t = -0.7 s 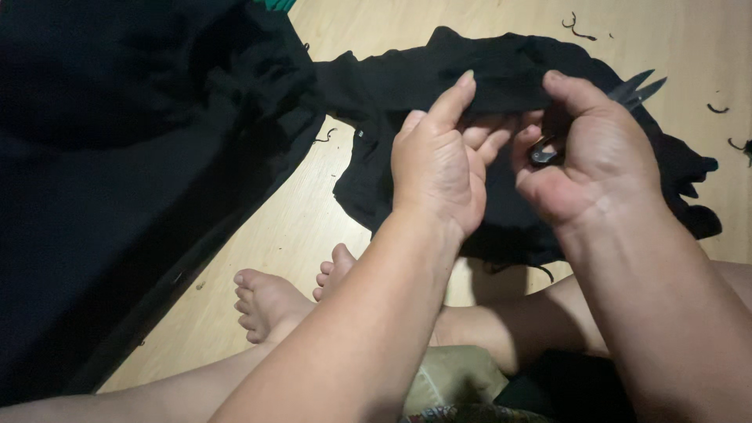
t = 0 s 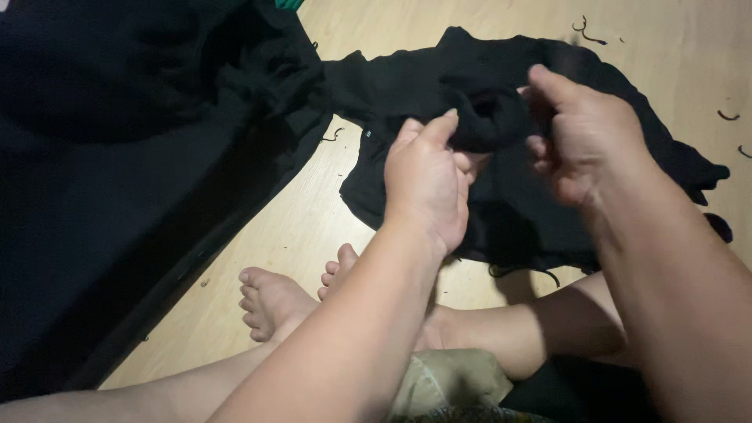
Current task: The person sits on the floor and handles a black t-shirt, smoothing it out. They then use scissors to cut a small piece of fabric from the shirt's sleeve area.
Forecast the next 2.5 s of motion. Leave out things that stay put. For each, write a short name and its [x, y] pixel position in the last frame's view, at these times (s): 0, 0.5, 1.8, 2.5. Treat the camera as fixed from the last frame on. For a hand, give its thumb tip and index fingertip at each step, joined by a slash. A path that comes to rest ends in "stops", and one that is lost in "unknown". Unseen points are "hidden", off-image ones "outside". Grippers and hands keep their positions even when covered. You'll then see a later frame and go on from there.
black thread snip scissors: [562, 88] [578, 93] [563, 100] [588, 92]
left hand: [457, 117]/[436, 139] [434, 136]/[441, 163] [502, 166]/[479, 203] [465, 145]/[464, 168]
right hand: [533, 76]/[527, 100] [528, 116]/[535, 109] [527, 155]/[517, 124] [533, 130]/[555, 127]

